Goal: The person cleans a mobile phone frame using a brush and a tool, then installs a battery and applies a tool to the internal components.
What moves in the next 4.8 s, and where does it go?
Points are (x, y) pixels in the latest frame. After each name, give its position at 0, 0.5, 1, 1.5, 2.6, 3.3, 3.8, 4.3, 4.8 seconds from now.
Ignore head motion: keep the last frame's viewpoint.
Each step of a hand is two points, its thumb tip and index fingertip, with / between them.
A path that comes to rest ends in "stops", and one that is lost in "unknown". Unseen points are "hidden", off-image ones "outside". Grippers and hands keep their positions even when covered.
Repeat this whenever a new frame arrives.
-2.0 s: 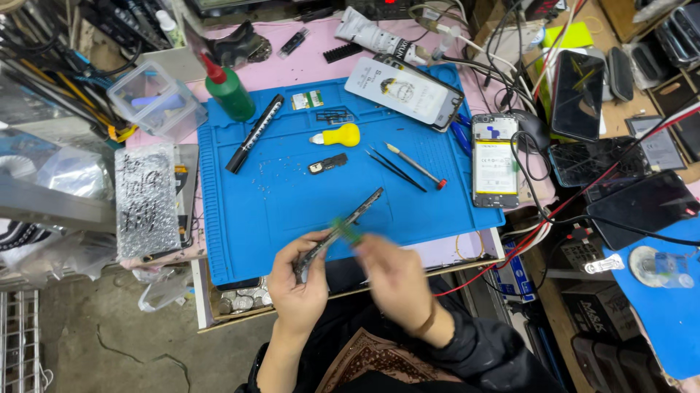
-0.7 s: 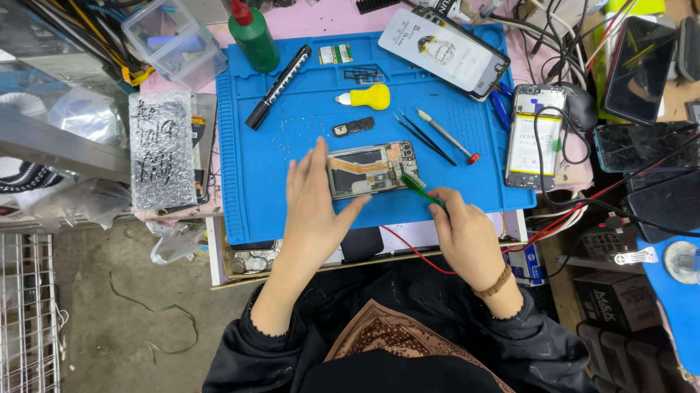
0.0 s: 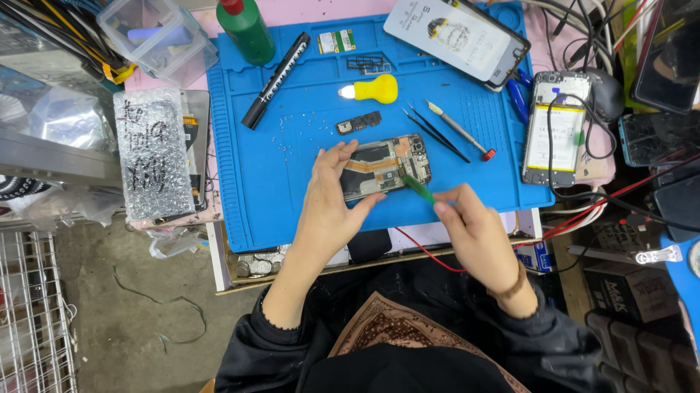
opened phone frame with orange flex cable: (384, 167) (383, 167) (384, 168) (384, 168) (388, 168) (383, 169) (381, 169) (378, 167) (364, 170)
green toothbrush: (422, 191) (425, 186) (424, 181) (436, 174) (434, 154) (399, 154) (412, 145) (400, 136) (356, 143)
left hand: (384, 196)/(346, 145) (382, 195)/(348, 162) (381, 197)/(349, 169) (381, 195)/(349, 178) (381, 198)/(357, 147) (382, 196)/(350, 179) (381, 196)/(355, 161) (364, 203)/(358, 184) (362, 197)/(356, 181)
right hand: (437, 205)/(439, 199) (443, 193)/(445, 192) (438, 193)/(448, 196) (446, 184)/(455, 189) (438, 168)/(448, 177) (410, 164)/(420, 169) (420, 158)/(429, 165) (419, 143)/(410, 137) (383, 151)/(377, 148)

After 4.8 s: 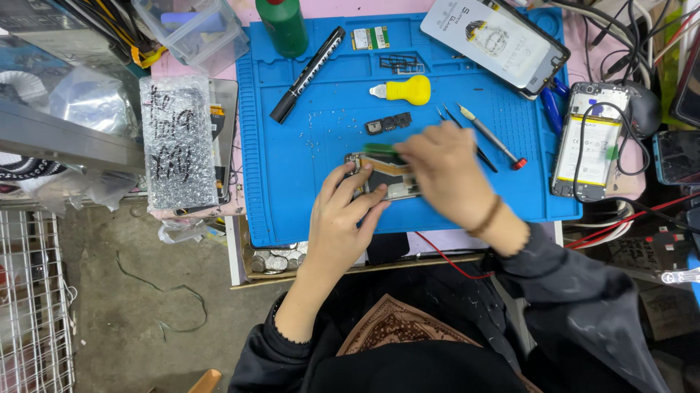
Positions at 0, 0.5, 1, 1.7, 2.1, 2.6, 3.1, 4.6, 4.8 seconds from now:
opened phone frame with orange flex cable: (392, 177) (382, 177) (400, 194) (404, 196) (406, 197) (427, 201) (461, 149) (414, 185) (414, 182)
green toothbrush: (387, 148) (358, 149) (392, 158) (380, 215) (382, 213) (536, 147) (547, 142) stops
small black speaker module: (387, 123) (387, 123) (387, 123) (387, 123) (387, 123) (387, 123) hidden (400, 111) (401, 108)
left hand: (387, 205)/(383, 187) (386, 202)/(383, 188) (376, 219)/(345, 155) (374, 216)/(345, 155) (374, 215)/(352, 158) (373, 222)/(382, 162) (434, 198)/(390, 136) (397, 126)/(388, 108) (394, 116)/(387, 109)
right hand: (413, 158)/(407, 154) (385, 157)/(379, 153) (414, 161)/(406, 156) (407, 211)/(394, 205) (407, 213)/(395, 206) (543, 162)/(543, 144) (460, 157)/(470, 107) (422, 143)/(414, 136) (423, 144)/(419, 132)

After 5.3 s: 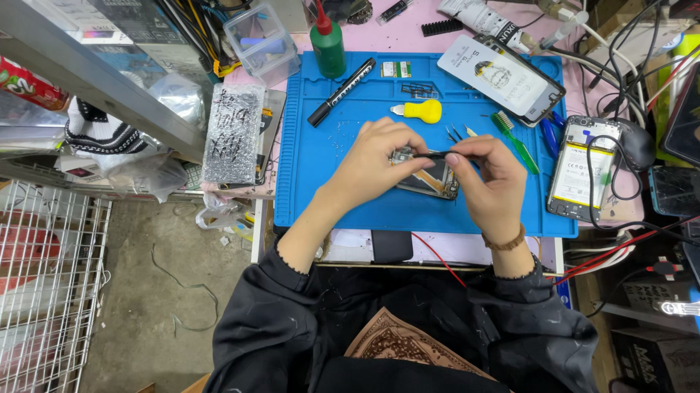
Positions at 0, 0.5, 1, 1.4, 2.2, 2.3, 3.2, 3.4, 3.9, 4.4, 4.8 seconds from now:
opened phone frame with orange flex cable: (427, 177) (427, 177) (435, 175) (434, 168) (428, 161) (428, 161) (427, 167) (429, 171) (452, 125) (430, 133) (431, 137)
small black speaker module: (435, 155) (432, 181) (470, 181) (467, 188) (464, 185) (462, 186) (461, 187) (465, 191) (481, 178) (459, 179) (451, 191)
left hand: (428, 168)/(419, 156) (419, 177)/(429, 166) (424, 190)/(428, 180) (445, 212)/(447, 196) (441, 208)/(451, 194) (440, 208)/(453, 194) (440, 210)/(454, 198) (434, 213)/(458, 203) (433, 177)/(383, 130) (432, 173)/(428, 150) (435, 174)/(435, 151)
right hand: (450, 160)/(456, 151) (437, 180)/(438, 143) (482, 158)/(485, 146) (479, 174)/(480, 161) (462, 191)/(468, 163) (462, 192)/(466, 164) (473, 181)/(466, 158) (471, 187)/(469, 167) (499, 175)/(505, 153) (464, 188)/(483, 158) (455, 206)/(443, 187)

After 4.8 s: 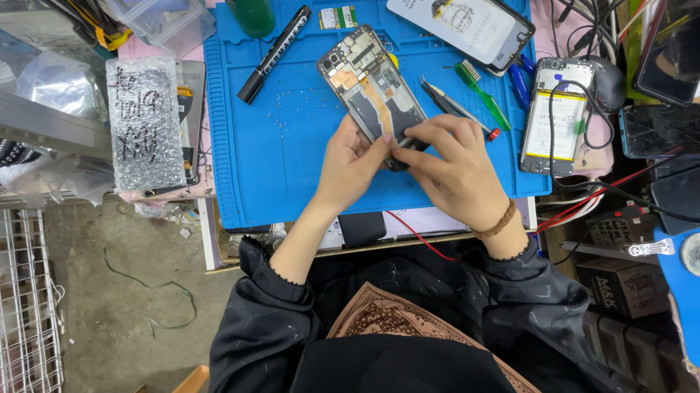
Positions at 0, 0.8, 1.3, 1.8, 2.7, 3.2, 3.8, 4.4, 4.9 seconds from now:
opened phone frame with orange flex cable: (374, 96) (388, 110) (392, 114) (395, 112) (399, 117) (402, 119) stops
small black speaker module: (407, 153) (427, 161) (424, 165) (421, 146) (412, 164) (422, 165) stops
left hand: (388, 135)/(385, 107) (392, 146)/(395, 118) (389, 145)/(397, 121) (393, 137)/(402, 115) (396, 149)/(401, 117) (389, 170)/(395, 118) (393, 172)/(403, 123) (386, 175)/(400, 121) (386, 177)/(399, 123)
right hand: (413, 170)/(397, 152) (431, 167)/(423, 155) (426, 175)/(420, 160) (424, 151)/(415, 138) (405, 178)/(404, 160) (415, 176)/(412, 166) (410, 171)/(407, 165) (404, 175)/(406, 169) (404, 176)/(405, 170)

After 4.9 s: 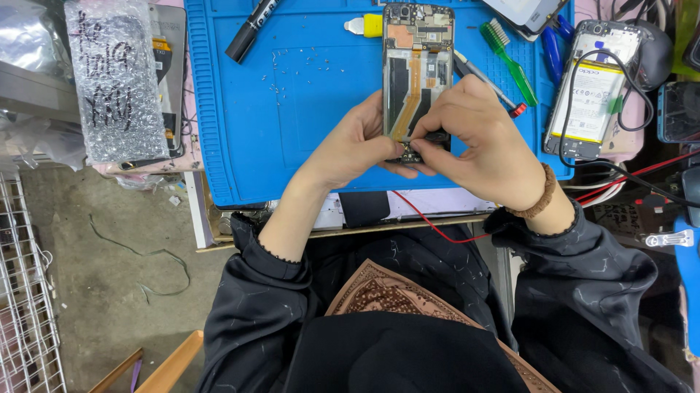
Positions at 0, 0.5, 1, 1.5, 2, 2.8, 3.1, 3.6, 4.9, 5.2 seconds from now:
opened phone frame with orange flex cable: (418, 83) (416, 83) (416, 83) (415, 84) (416, 82) (418, 74) (418, 74) (413, 70) stops
small black speaker module: (436, 139) (434, 142) (433, 139) (435, 138) (436, 136) (439, 131) (438, 132) (435, 136) (439, 146) (423, 146)
left hand: (395, 147)/(413, 84) (398, 147)/(412, 88) (400, 149)/(413, 86) (396, 150)/(416, 87) (405, 150)/(418, 93) (406, 141)/(416, 78) (406, 143)/(416, 82) (405, 140)/(410, 70) (415, 118)/(411, 74) (409, 112)/(406, 73)
right hand: (418, 148)/(420, 141) (414, 150)/(417, 141) (415, 150)/(416, 140) (416, 150)/(418, 142) (416, 151)/(420, 145) (420, 144)/(418, 136) (419, 144)/(417, 138) (431, 151)/(409, 129) (455, 151)/(449, 138) (441, 156)/(429, 148)

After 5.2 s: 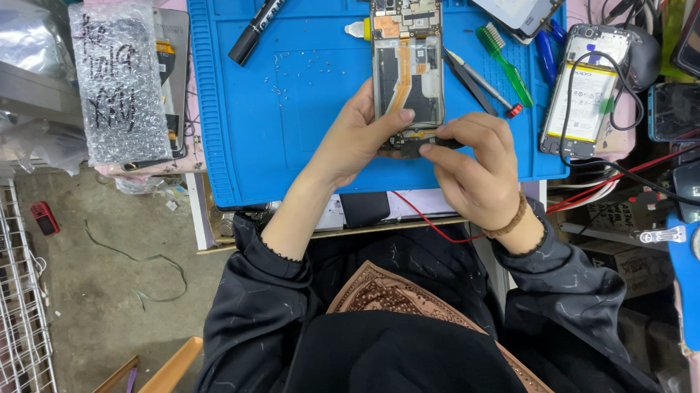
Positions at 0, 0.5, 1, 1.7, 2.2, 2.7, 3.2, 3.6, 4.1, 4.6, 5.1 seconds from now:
opened phone frame with orange flex cable: (408, 70) (405, 72) (406, 71) (408, 73) (406, 69) (411, 73) (421, 64) (424, 63) (385, 37) (391, 42) (407, 49)
small black speaker module: (422, 146) (409, 140) (412, 138) (413, 137) (420, 135) (421, 140) (426, 131) (435, 126) (407, 100) (372, 114) (370, 119)
left hand: (407, 114)/(404, 77) (400, 104)/(405, 75) (398, 105)/(403, 73) (400, 134)/(402, 72) (401, 136)/(402, 71) (404, 142)/(396, 72) (415, 134)/(408, 73) (412, 127)/(425, 108) (394, 112)/(393, 74) (364, 107)/(363, 59) (361, 109)/(366, 69)
right hand: (439, 157)/(428, 148) (436, 146)/(424, 141) (425, 146)/(412, 144) (435, 156)/(412, 140) (461, 135)/(465, 119) (444, 137)/(445, 121) (451, 127)/(450, 111) (465, 111)/(457, 105) (480, 91)/(476, 66) (467, 86)/(473, 73) (476, 74)/(484, 54)

